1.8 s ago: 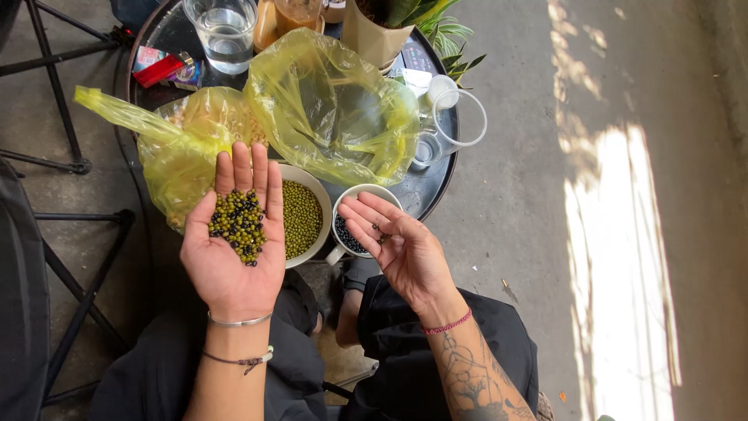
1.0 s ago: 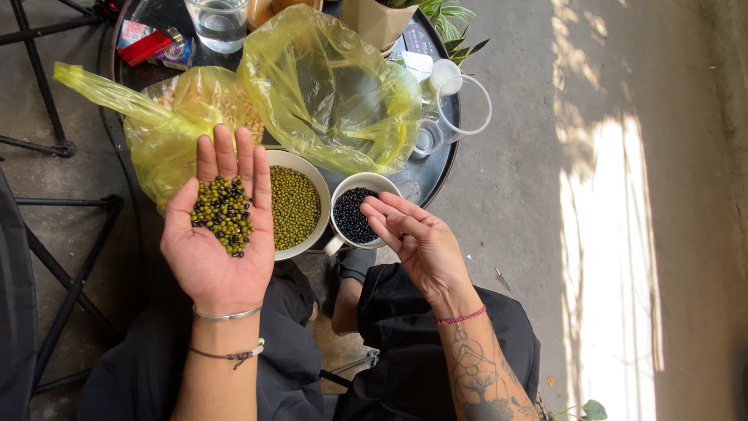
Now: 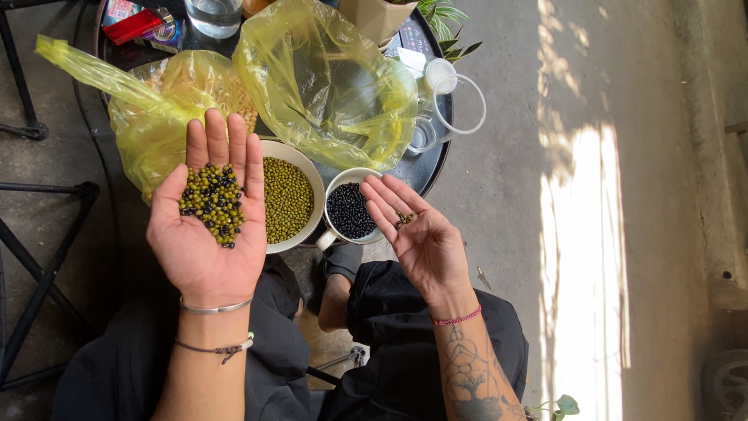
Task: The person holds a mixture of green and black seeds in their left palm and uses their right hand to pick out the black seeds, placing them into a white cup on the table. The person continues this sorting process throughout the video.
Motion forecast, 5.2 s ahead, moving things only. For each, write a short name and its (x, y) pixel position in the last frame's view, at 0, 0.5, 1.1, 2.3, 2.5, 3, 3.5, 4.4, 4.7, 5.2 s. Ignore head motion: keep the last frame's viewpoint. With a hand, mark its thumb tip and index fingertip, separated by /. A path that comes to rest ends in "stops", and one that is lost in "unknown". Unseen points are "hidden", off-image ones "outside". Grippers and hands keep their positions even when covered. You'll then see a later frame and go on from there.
handful of mixed green and black seeds: (213, 201) (214, 202) (214, 202) (216, 203) (216, 203) (217, 202) (215, 202) (213, 203) (206, 203) (170, 204)
small pinch of mostly green seeds: (404, 219) (403, 219) (404, 219) (407, 218) (408, 218) (396, 213) (396, 213) (382, 209) (372, 198) (311, 181)
left hand: (186, 168)/(195, 125) (187, 168)/(196, 125) (187, 168)/(196, 126) (189, 168)/(198, 127) (189, 167)/(199, 127) (192, 167)/(201, 127) (190, 167)/(198, 126) (186, 167)/(195, 126) (177, 169)/(186, 128) (133, 173)/(142, 126)
right hand: (404, 232)/(381, 178) (396, 236)/(377, 183) (397, 233)/(383, 180) (392, 234)/(385, 181) (394, 233)/(386, 181) (379, 222)/(372, 176) (388, 231)/(377, 175) (374, 229)/(362, 174) (366, 215)/(350, 161) (323, 187)/(283, 131)

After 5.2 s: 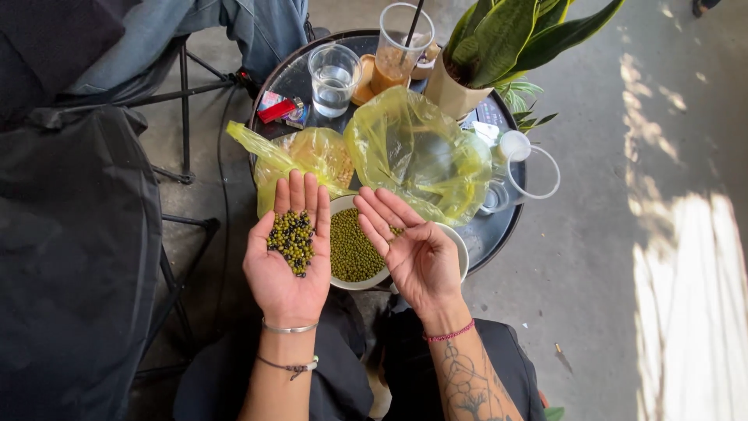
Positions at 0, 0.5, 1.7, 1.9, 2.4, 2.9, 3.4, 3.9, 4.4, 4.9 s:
handful of mixed green and black seeds: (291, 239) (299, 238) (293, 239) (292, 239) (295, 238) (317, 237) (338, 243) (339, 244) (335, 245) (344, 246)
small pinch of mostly green seeds: (396, 230) (407, 242) hidden hidden hidden hidden hidden hidden hidden hidden
left hand: (272, 214)/(283, 181) (280, 214)/(291, 180) (275, 214)/(284, 181) (274, 213)/(284, 180) (280, 211)/(286, 181) (303, 214)/(315, 181) (327, 217)/(339, 188) (327, 216)/(341, 189) (323, 216)/(340, 187) (331, 219)/(348, 185)
right hand: (406, 236)/(378, 189) (413, 243)/(391, 199) (365, 242)/(351, 200) (357, 243)/(345, 204) (361, 250)/(343, 203) (435, 256)/(412, 203) (433, 258)/(429, 215) (418, 250)/(411, 245) (396, 240)/(390, 244) (377, 241)/(372, 235)

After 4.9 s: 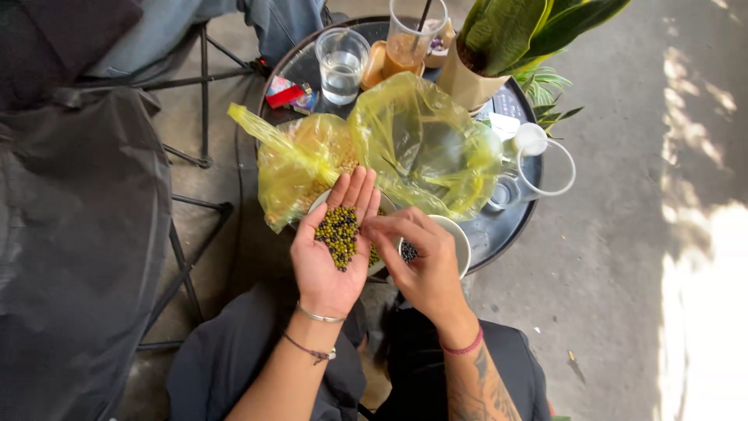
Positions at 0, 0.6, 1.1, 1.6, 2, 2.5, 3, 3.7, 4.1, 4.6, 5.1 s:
handful of mixed green and black seeds: (339, 234) (341, 236) (347, 236) (347, 237) (348, 239) (349, 239) (332, 234) (341, 238) (345, 240) (351, 241) (354, 241)
left hand: (326, 206)/(346, 172) (328, 207)/(349, 175) (334, 207)/(356, 177) (333, 208)/(357, 176) (333, 209)/(358, 178) (337, 211)/(360, 180) (319, 205)/(338, 172) (328, 208)/(349, 176) (331, 210)/(354, 179) (337, 212)/(364, 181) (342, 213)/(365, 182)
right hand: (369, 231)/(364, 224) (365, 233)/(366, 229) (379, 229)/(380, 226) (373, 229)/(367, 220) (366, 236)/(362, 224) (373, 231)/(373, 228) (455, 227)/(444, 220) (360, 244)/(361, 230) (363, 240)/(363, 220) (371, 243)/(370, 233) (376, 243)/(381, 241)

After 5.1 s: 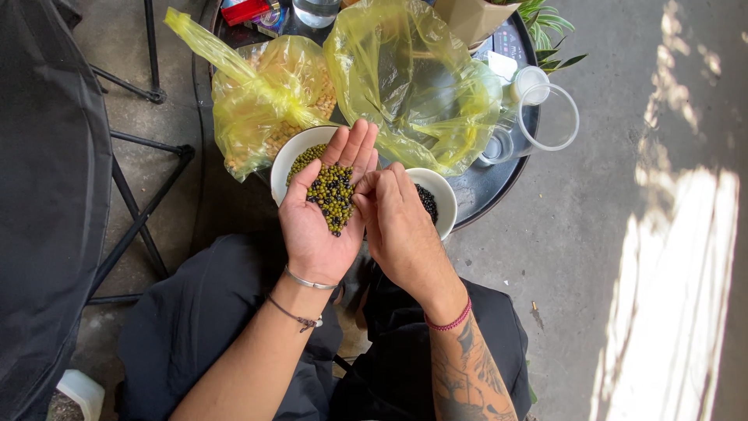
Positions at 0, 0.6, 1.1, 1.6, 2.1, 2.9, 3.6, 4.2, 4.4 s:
handful of mixed green and black seeds: (332, 195) (324, 192) (309, 187) (288, 179) (303, 181) (321, 190) (329, 192) (336, 197) (329, 192)
left hand: (318, 161)/(346, 125) (310, 157)/(333, 120) (295, 149)/(314, 116) (271, 143)/(283, 103) (287, 145)/(303, 110) (308, 155)/(337, 121) (316, 155)/(342, 120) (325, 160)/(356, 126) (317, 156)/(342, 122)
right hand: (357, 198)/(363, 196) (376, 199)/(377, 188) (405, 188)/(406, 190) (446, 166)/(445, 160) (409, 176)/(402, 178) (341, 196)/(341, 188) (380, 189)/(376, 183) (362, 190)/(364, 186) (417, 186)/(418, 191)

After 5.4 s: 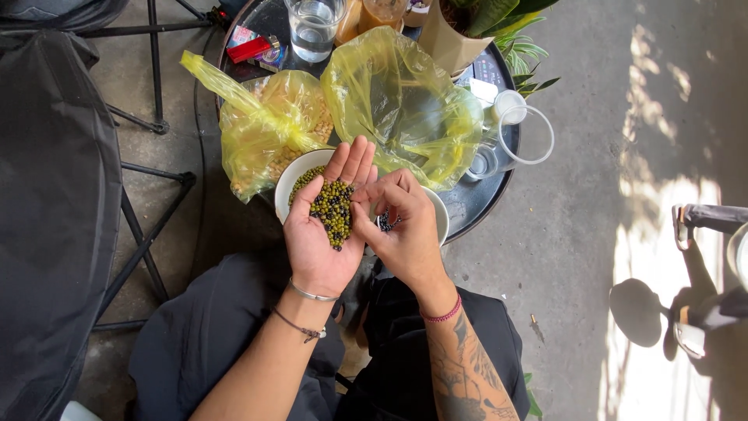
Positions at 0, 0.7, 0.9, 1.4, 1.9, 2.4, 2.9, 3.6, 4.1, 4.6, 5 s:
left hand: (323, 178)/(345, 146) (306, 172)/(321, 136) (305, 173)/(320, 136) (319, 174)/(345, 143) (323, 177)/(345, 145) (318, 177)/(341, 146) (318, 177)/(341, 142) (326, 180)/(351, 144) (318, 178)/(338, 142) (318, 179)/(341, 142) (325, 180)/(351, 145)
right hand: (355, 206)/(357, 201) (379, 196)/(376, 192) (365, 201)/(360, 198) (351, 203)/(353, 195) (391, 201)/(391, 203) (351, 213)/(351, 201) (409, 199)/(409, 198) (356, 205)/(355, 198) (429, 194)/(428, 195) (356, 205)/(351, 195) (359, 206)/(359, 200)

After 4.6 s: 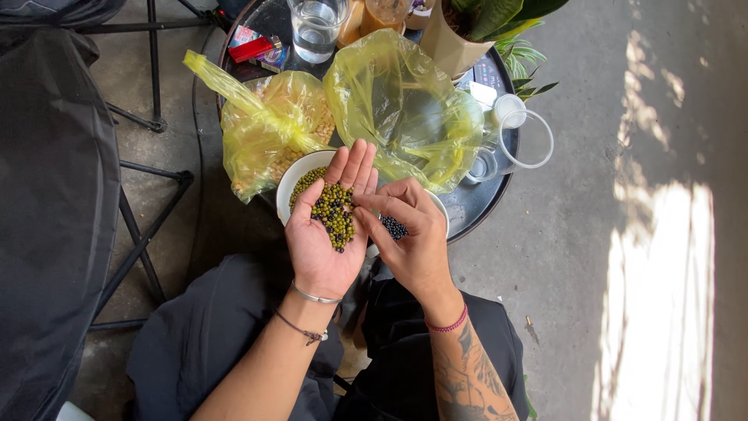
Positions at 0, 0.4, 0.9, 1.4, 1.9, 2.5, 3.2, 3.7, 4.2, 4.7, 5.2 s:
handful of mixed green and black seeds: (334, 213) (340, 214) (332, 212) (340, 213) (329, 221) (288, 200) (270, 191) (243, 173) (250, 171) (247, 181) (322, 202)
left hand: (321, 181)/(345, 145) (328, 182)/(354, 148) (319, 180)/(341, 146) (329, 182)/(354, 149) (316, 194)/(336, 164) (270, 169)/(277, 133) (252, 159)/(265, 123) (227, 149)/(237, 117) (236, 150)/(248, 121) (227, 151)/(239, 116) (308, 168)/(328, 131)
right hand: (359, 208)/(355, 198) (362, 209)/(362, 203) (421, 199)/(416, 197) (360, 211)/(361, 201) (365, 210)/(373, 202) (453, 193)/(451, 197) (367, 220)/(369, 208) (361, 219)/(367, 210) (362, 214)/(365, 208) (404, 190)/(400, 188) (357, 197)/(354, 191)

